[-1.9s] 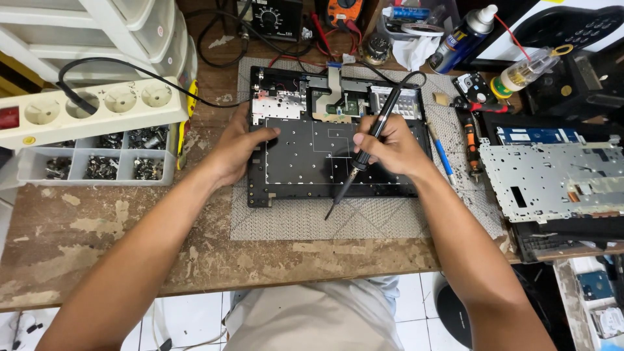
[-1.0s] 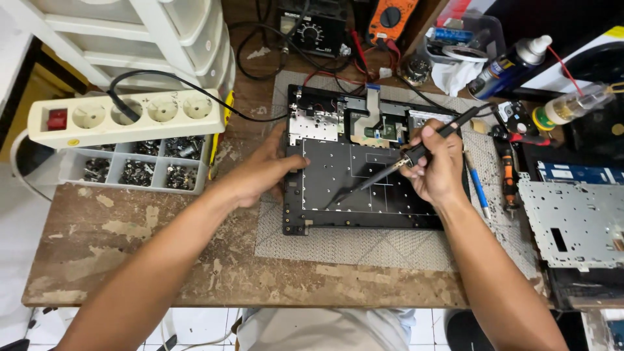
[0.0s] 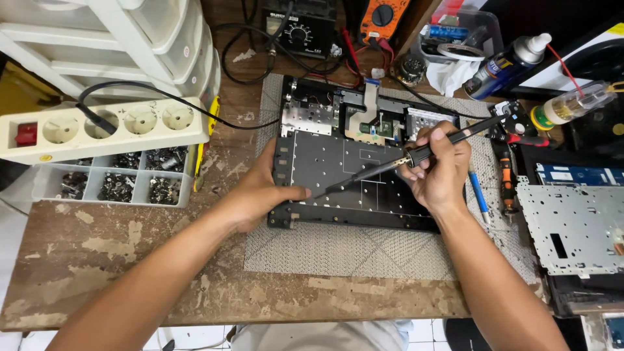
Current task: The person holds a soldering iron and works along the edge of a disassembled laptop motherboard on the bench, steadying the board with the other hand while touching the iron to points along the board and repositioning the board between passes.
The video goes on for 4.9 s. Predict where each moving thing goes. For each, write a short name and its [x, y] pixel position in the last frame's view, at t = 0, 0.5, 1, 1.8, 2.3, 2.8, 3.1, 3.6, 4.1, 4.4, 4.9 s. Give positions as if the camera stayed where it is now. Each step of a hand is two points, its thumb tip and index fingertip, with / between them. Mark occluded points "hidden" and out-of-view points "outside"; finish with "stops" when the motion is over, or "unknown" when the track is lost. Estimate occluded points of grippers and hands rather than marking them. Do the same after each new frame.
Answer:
black soldering iron: [423, 153] [420, 149] [413, 156] [405, 162] stops
left hand: [301, 194]/[283, 145] [300, 177]/[290, 163] [309, 181]/[297, 160] [295, 184]/[288, 156] [298, 185]/[291, 155] [304, 184]/[298, 152] [302, 183]/[297, 151] [297, 183]/[291, 151] stops
right hand: [437, 129]/[422, 143] [435, 128]/[420, 141] [428, 138]/[414, 150] [419, 143]/[407, 155] [417, 143]/[404, 155] [417, 144]/[406, 157] [416, 144]/[405, 157] [420, 143]/[408, 155] stops

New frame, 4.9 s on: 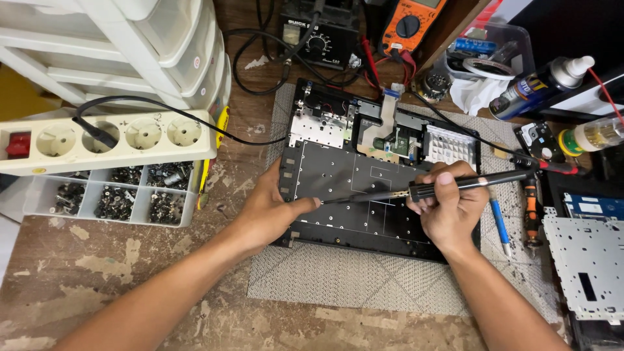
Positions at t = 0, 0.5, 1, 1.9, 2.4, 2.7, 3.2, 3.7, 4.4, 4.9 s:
black soldering iron: [428, 190] [426, 190] [426, 191] [426, 198] [427, 203] [438, 199] [453, 190] [464, 194] [445, 175] [473, 187]
black laptop palmrest with keyboard assembly: [377, 175] [377, 175] [377, 176] [377, 176] [378, 175] [377, 175] [377, 177] [376, 180] [376, 188] [376, 188]
left hand: [310, 205]/[304, 170] [310, 205]/[305, 170] [309, 205]/[304, 170] [306, 204]/[299, 172] [309, 204]/[303, 170] [315, 202]/[298, 164] [313, 207]/[287, 169] [302, 211]/[290, 180] outside/[443, 317] outside
right hand: [447, 172]/[431, 182] [444, 171]/[429, 182] [444, 173]/[428, 184] [445, 181]/[432, 190] [440, 187]/[431, 196] [456, 182]/[443, 191] [475, 170]/[459, 183] [477, 172]/[458, 185] [467, 165]/[443, 175] [493, 178]/[468, 185]

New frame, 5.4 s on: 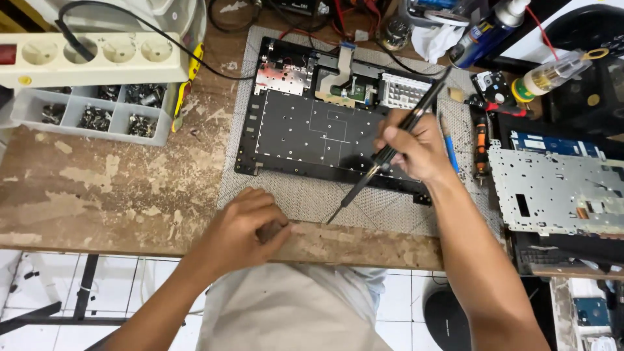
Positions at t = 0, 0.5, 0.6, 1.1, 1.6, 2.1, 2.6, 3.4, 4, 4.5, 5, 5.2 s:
black soldering iron: [391, 149] [369, 164] [367, 163] [365, 165] [393, 125] [397, 117] [385, 126] [379, 130] [377, 130] [377, 139] stops
left hand: [295, 235]/[285, 234] [291, 225]/[288, 224] [291, 225]/[288, 224] [291, 224]/[289, 223] [297, 208]/[284, 169] [301, 206]/[287, 163] [298, 197]/[292, 158] stops
right hand: [386, 131]/[384, 145] [357, 151]/[358, 165] [355, 151]/[356, 165] [351, 152]/[352, 165] [397, 101]/[388, 118] [408, 92]/[396, 106] [391, 106]/[392, 122] [384, 110]/[380, 125] [382, 110]/[379, 126] [382, 124]/[385, 137] [392, 121]/[391, 133] [387, 122]/[387, 133]

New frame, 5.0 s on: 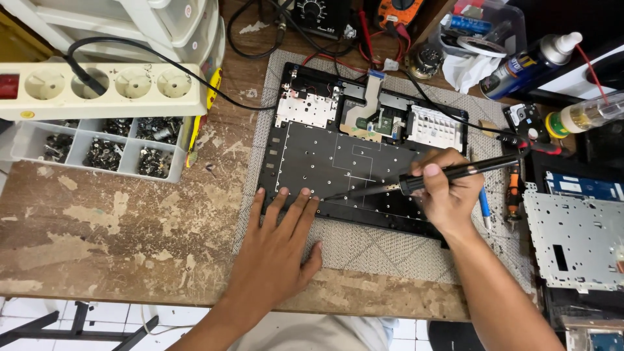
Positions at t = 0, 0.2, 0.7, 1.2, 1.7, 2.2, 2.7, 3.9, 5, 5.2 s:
black soldering iron: [417, 182] [412, 183] [414, 182] [411, 182] [409, 181] [409, 179] [408, 181] [503, 173] [491, 155] [496, 136]
left hand: [321, 244]/[315, 200] [321, 244]/[314, 199] [322, 244]/[315, 199] [322, 244]/[315, 199] [322, 244]/[315, 199] [321, 243]/[317, 202] [322, 244]/[317, 203] [346, 244]/[334, 200] [364, 206]/[363, 175] [359, 200]/[361, 171]
right hand: [429, 167]/[424, 177] [422, 168]/[420, 178] [423, 165]/[422, 177] [420, 165]/[418, 177] [420, 163]/[418, 176] [418, 161]/[414, 173] [418, 163]/[417, 178] [521, 149]/[510, 166] [513, 139]/[494, 151] [521, 117]/[506, 133]

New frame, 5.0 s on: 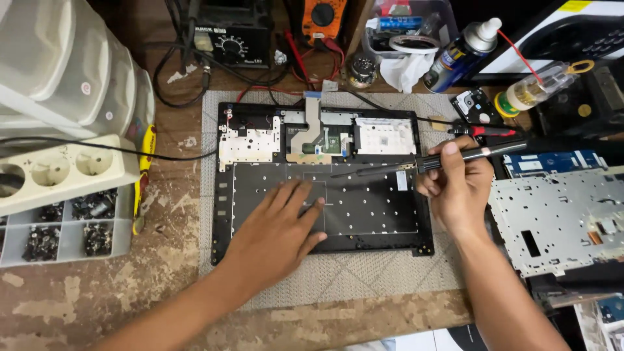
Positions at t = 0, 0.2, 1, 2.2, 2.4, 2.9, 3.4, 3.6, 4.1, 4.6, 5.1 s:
black soldering iron: [435, 162] [433, 144] [431, 170] [424, 173] [424, 172] [423, 173] [425, 175] [439, 171] [459, 158] [467, 161] [465, 167]
left hand: [323, 236]/[319, 202] [318, 230]/[317, 198] [304, 238]/[335, 204] [324, 230]/[335, 201] [324, 230]/[335, 201] [324, 230]/[335, 201] [323, 229]/[333, 202] [324, 229]/[336, 201] [328, 236]/[338, 202] [352, 227]/[362, 196] [356, 220]/[353, 210]
right hand: [450, 144]/[437, 157] [451, 122]/[443, 138] [444, 146]/[433, 166] [436, 147]/[425, 168] [436, 147]/[425, 169] [436, 148]/[424, 170] [437, 150]/[424, 172] [456, 148]/[442, 168] [482, 133]/[466, 150] [490, 136]/[472, 154] [483, 141]/[467, 162]

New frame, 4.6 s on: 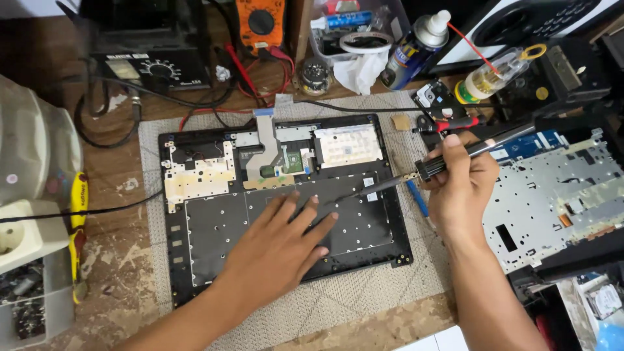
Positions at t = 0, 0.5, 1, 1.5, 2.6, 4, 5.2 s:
black soldering iron: [434, 167] [433, 174] [426, 178] [421, 180] [401, 184] [400, 186] [408, 168]
left hand: [326, 252]/[332, 216] [329, 243]/[325, 232] [305, 246]/[328, 223] [301, 258]/[330, 224] [317, 266]/[323, 229] [312, 266]/[323, 226] [324, 251]/[320, 211]
right hand: [454, 139]/[438, 159] [447, 146]/[434, 168] [437, 151]/[428, 175] [437, 154]/[421, 177] [415, 162]/[402, 181] [415, 162]/[399, 183] [425, 154]/[409, 166]

